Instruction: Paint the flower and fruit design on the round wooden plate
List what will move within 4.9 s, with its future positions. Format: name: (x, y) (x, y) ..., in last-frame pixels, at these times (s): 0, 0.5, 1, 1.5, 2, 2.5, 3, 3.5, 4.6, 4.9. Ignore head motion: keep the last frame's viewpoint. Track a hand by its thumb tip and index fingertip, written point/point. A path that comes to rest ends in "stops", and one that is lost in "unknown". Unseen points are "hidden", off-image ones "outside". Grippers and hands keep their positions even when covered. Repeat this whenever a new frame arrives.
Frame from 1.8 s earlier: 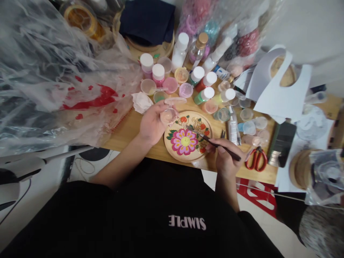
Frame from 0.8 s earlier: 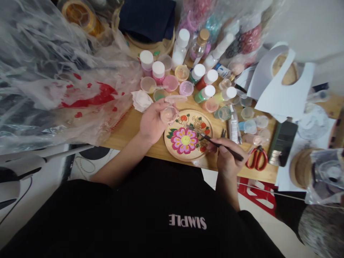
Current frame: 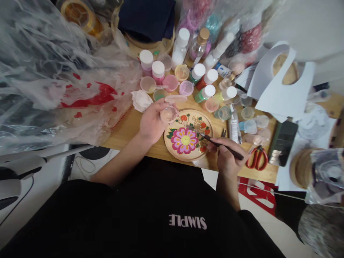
dark-handled palette knife: (218, 143) (217, 142) (218, 142) (219, 141) (219, 140) (220, 141) (222, 139) (224, 136) (224, 123) (225, 121)
right hand: (219, 145)/(212, 140) (219, 145)/(214, 140) (219, 144)/(214, 140) (221, 141)/(214, 138) (220, 140)/(214, 137) (222, 141)/(216, 137) (227, 135)/(218, 135) (232, 130)/(220, 132) (230, 108)/(216, 122) (231, 106)/(217, 122)

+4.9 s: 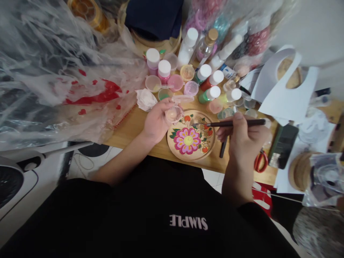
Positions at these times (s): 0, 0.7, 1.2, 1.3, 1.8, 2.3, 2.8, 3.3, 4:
dark-handled palette knife: (230, 123) (230, 124) (230, 124) (228, 123) (229, 135) (226, 138) (227, 138) (229, 137) (214, 132)
left hand: (172, 102)/(176, 106) (172, 101)/(175, 107) (171, 101)/(176, 106) (171, 102)/(176, 106) (171, 103)/(176, 106) (172, 101)/(177, 107) (173, 101)/(173, 108) (172, 102)/(176, 107) (176, 108)/(179, 107)
right hand: (237, 108)/(222, 124) (236, 108)/(223, 123) (236, 107)/(222, 123) (235, 108)/(221, 123) (234, 128)/(224, 131) (228, 132)/(220, 134) (229, 133)/(221, 134) (232, 133)/(224, 134) (215, 130)/(208, 127)

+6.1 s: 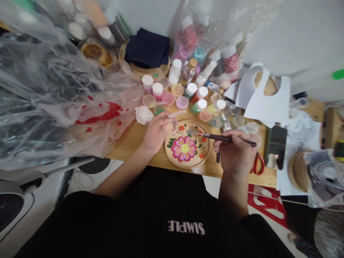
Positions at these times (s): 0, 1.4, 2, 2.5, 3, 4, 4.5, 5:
dark-handled palette knife: (221, 138) (217, 143) (214, 147) (214, 147) (215, 148) (202, 143) (205, 142) (204, 141)
right hand: (229, 135)/(224, 135) (220, 140)/(218, 141) (215, 143)/(212, 143) (215, 144)/(212, 145) (215, 144)/(211, 144) (201, 145)/(199, 139) (206, 142)/(202, 139) (210, 141)/(203, 138)

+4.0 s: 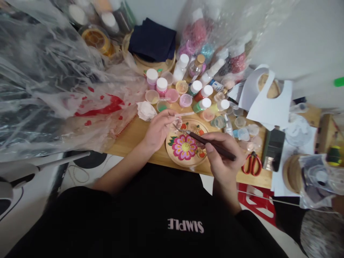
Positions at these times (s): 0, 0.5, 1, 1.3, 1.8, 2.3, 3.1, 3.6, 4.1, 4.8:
dark-handled palette knife: (205, 142) (210, 142) (208, 140) (208, 139) (210, 139) (220, 147) (213, 146) (218, 147) (211, 139) (209, 142)
right hand: (205, 144)/(203, 138) (211, 141)/(206, 139) (214, 141)/(207, 137) (214, 140)/(208, 137) (218, 141)/(213, 138) (224, 146)/(221, 145) (217, 145)/(212, 144) (222, 146)/(219, 144) (217, 138)/(213, 138) (208, 146)/(208, 140)

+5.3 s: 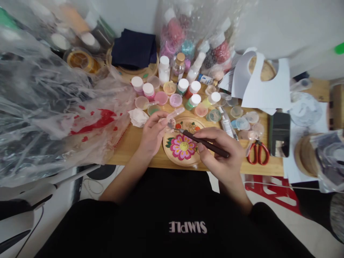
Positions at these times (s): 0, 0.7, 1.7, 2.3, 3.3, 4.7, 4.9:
dark-handled palette knife: (199, 140) (201, 142) (203, 145) (201, 145) (198, 149) stops
right hand: (198, 145)/(195, 140) (202, 149)/(198, 143) (203, 149)/(196, 146) (201, 150)/(194, 148) (194, 151)/(187, 147) stops

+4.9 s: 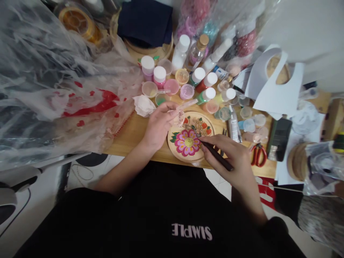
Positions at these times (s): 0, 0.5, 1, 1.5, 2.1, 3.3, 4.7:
small clear lidded cup of peach paint: (176, 116) (177, 117) (176, 117) (165, 125) (168, 126) stops
dark-handled palette knife: (211, 149) (211, 149) (228, 148) (218, 153) (213, 156) (204, 155) (231, 144)
left hand: (181, 109)/(176, 110) (180, 108)/(176, 110) (178, 110)/(177, 111) (163, 117)/(166, 119) (166, 124)/(166, 120) (170, 127)/(170, 121) (168, 122)/(168, 119)
right hand: (204, 147)/(197, 143) (205, 148)/(197, 144) (220, 143)/(215, 141) (211, 150)/(208, 148) (203, 153)/(202, 151) (190, 146)/(190, 150) (230, 135)/(224, 142)

